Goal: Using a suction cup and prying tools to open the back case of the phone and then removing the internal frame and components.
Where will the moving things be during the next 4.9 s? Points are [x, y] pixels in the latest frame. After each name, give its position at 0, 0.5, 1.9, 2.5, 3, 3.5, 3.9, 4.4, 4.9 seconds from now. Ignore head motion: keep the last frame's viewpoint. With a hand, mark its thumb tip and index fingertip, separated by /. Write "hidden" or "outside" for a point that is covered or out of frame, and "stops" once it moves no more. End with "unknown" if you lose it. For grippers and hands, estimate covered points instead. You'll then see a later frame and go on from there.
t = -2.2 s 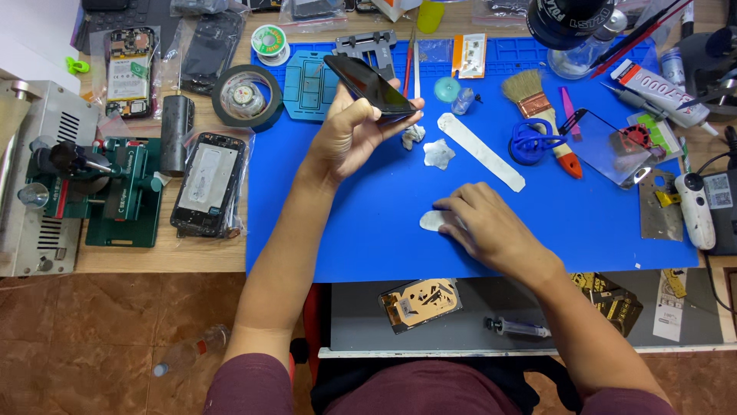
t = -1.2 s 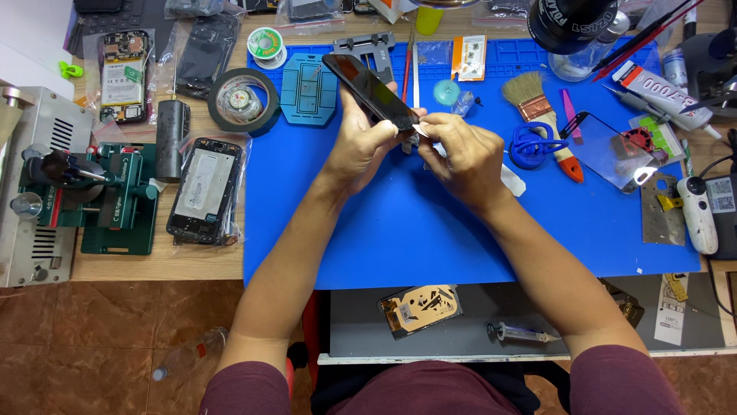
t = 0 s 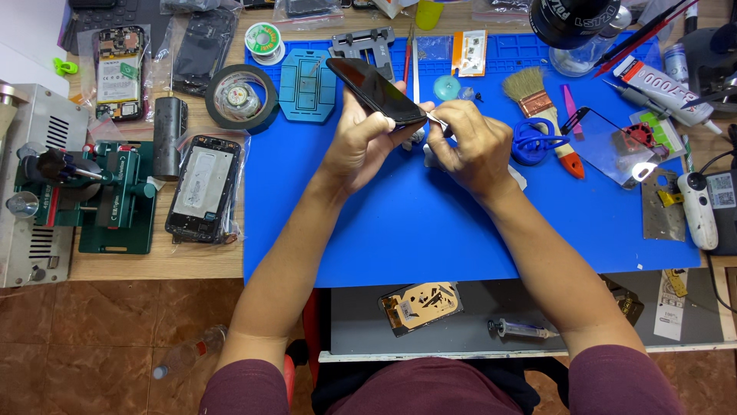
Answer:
black smartphone: [375, 92] [388, 96] [400, 85] [400, 93] [406, 98] [410, 99] [411, 100] [414, 102] [419, 104]
flat metal pry blade with rounded ends: [440, 122] [447, 124] [456, 123] [456, 149] [456, 146] [458, 140] [459, 139] [461, 136] [466, 132]
left hand: [394, 127]/[379, 76] [392, 131]/[385, 79] [394, 145]/[402, 68] [367, 82]/[423, 84] [374, 85]/[427, 93] [383, 88]/[435, 95] [386, 87]/[438, 96] [388, 93]/[438, 99] [395, 89]/[442, 97]
right hand: [439, 124]/[435, 121] [441, 121]/[440, 124] [441, 139]/[441, 125] [435, 150]/[433, 157] [436, 146]/[435, 150] [433, 139]/[432, 141] [435, 136]/[434, 137] [438, 134]/[438, 135] [448, 128]/[446, 134]

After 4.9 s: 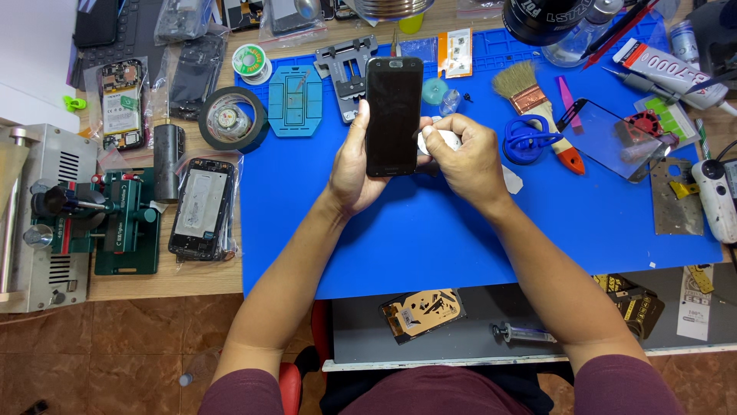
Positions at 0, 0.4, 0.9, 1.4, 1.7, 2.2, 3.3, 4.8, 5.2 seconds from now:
black smartphone: [393, 116] [398, 119] [408, 126] [418, 135] [410, 129] [351, 95] [320, 89] [334, 98] [332, 97]
flat metal pry blade with rounded ends: [446, 139] [449, 136] [459, 125] [473, 110] [470, 106] hidden [426, 180] stops
left hand: [366, 104]/[416, 107] [374, 108]/[418, 106] [386, 111]/[430, 115] [393, 120]/[446, 128] [379, 111]/[436, 114] [338, 99]/[350, 76] [320, 94]/[317, 68] [363, 123]/[352, 91] [360, 124]/[349, 94]
right hand: [430, 135]/[428, 141] [434, 126]/[430, 132] [446, 118]/[442, 123] [467, 98]/[458, 111] [473, 91]/[463, 102] [389, 187]/[405, 190] [368, 133]/[360, 132] [391, 115]/[386, 115] [390, 114]/[384, 112]

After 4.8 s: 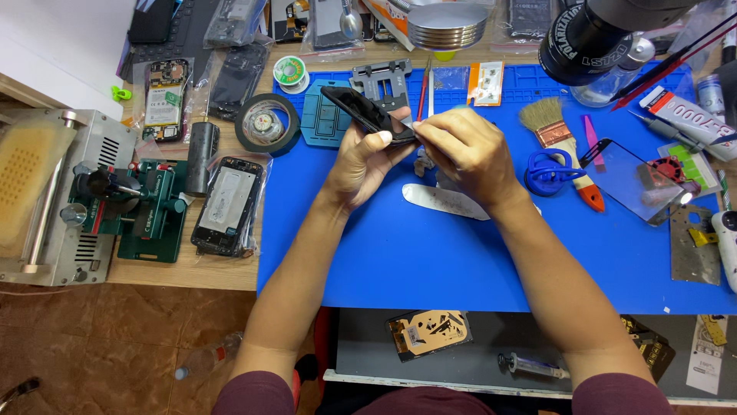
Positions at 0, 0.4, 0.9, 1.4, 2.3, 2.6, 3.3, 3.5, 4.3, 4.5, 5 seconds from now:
black smartphone: [368, 114] [367, 113] [372, 114] [372, 114] [383, 115] [388, 118] [391, 120] [389, 120] [369, 103] [372, 103] [366, 110]
left hand: [393, 141]/[385, 109] [391, 142]/[382, 112] [392, 143]/[388, 112] [385, 140]/[390, 108] [375, 139]/[401, 106] [368, 140]/[406, 108] [367, 147]/[412, 111] [372, 152]/[409, 108] [414, 155]/[383, 107] [417, 156]/[374, 102] [408, 153]/[375, 106]
right hand: [423, 137]/[419, 136] [422, 135]/[416, 133] [425, 134]/[420, 126] [421, 133]/[420, 125] [434, 131]/[431, 122] [432, 134]/[433, 124] [433, 142]/[434, 133] [435, 141]/[434, 133] [415, 151]/[409, 145] stops

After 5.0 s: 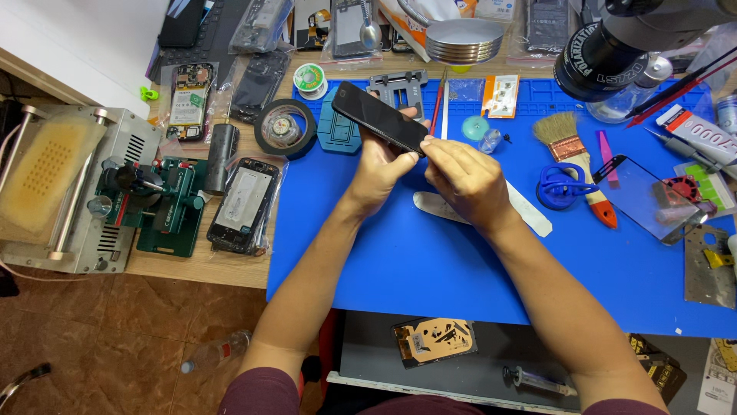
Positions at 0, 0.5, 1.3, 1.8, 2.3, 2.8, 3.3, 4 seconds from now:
black smartphone: [381, 119] [353, 109] [371, 129] [388, 135] [399, 139] [403, 144] [401, 144] [407, 146]
flat metal pry blade with rounded ends: [451, 210] [447, 210] [430, 143] [431, 166] [433, 168] [433, 171] [439, 185] [440, 186]
left hand: [420, 162]/[389, 115] [395, 143]/[364, 104] [417, 155]/[388, 108] [419, 163]/[365, 107] [420, 166]/[372, 105] [430, 168]/[380, 112] [433, 166]/[379, 115] [439, 172]/[386, 120]
right hand: [428, 158]/[421, 152] [431, 193]/[435, 180] [434, 163]/[427, 151] [433, 162]/[433, 166] [436, 163]/[435, 171] [436, 163]/[433, 172] [435, 171]/[431, 176] [435, 174]/[431, 181]

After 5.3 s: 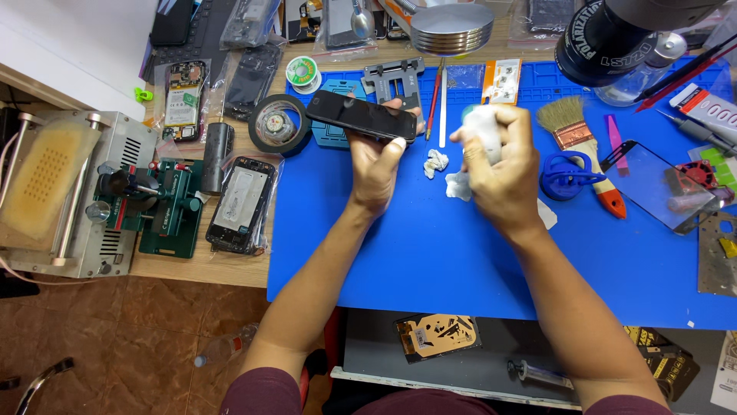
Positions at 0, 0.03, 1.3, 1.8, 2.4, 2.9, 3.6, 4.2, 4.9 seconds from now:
black smartphone: [362, 116] [362, 117] [370, 133] [379, 138] [403, 145] [431, 135] [402, 137] [398, 138] [394, 145]
flat metal pry blade with rounded ends: [484, 135] [486, 134] [466, 146] [455, 154] [474, 153] [502, 133] [438, 160] [427, 157] [434, 153]
left hand: [407, 145]/[358, 99] [408, 146]/[359, 99] [421, 156]/[366, 106] [424, 155]/[373, 112] [441, 162]/[396, 124] [434, 184]/[416, 112] [412, 167]/[412, 156] [397, 147]/[389, 154] [358, 122]/[365, 135]
right hand: [468, 135]/[481, 129] [463, 136]/[474, 126] [439, 147]/[439, 136] [433, 153]/[428, 139] [457, 141]/[449, 127] [476, 134]/[475, 114] [426, 156]/[422, 155] [405, 152]/[402, 142] [411, 146]/[408, 144]

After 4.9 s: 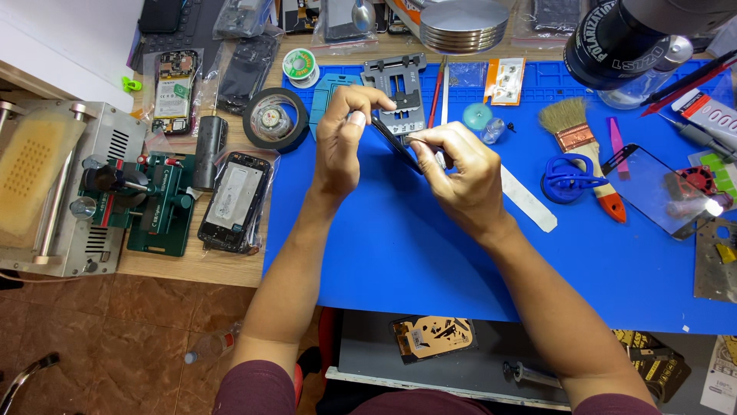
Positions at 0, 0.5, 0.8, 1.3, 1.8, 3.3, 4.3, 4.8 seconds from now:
black smartphone: [397, 144] [405, 141] [412, 142] [420, 142] [421, 147] [408, 132] [403, 139] [409, 128]
flat metal pry blade with rounded ends: [439, 153] [434, 159] [435, 158] [442, 154] [449, 154] [450, 156] [446, 164] [453, 158]
left hand: [360, 119]/[367, 133] [384, 139]/[399, 150] [392, 143]/[407, 152] [401, 138]/[415, 143] [413, 134]/[422, 139] [394, 109]/[428, 97] [386, 104]/[439, 119] [388, 116]/[401, 105]
right hand: [414, 145]/[412, 144] [415, 149]/[418, 157] [422, 148]/[425, 158] [432, 148]/[436, 159] [440, 153]/[448, 163] [434, 149]/[436, 157] [422, 168]/[424, 171] [434, 165]/[434, 166]

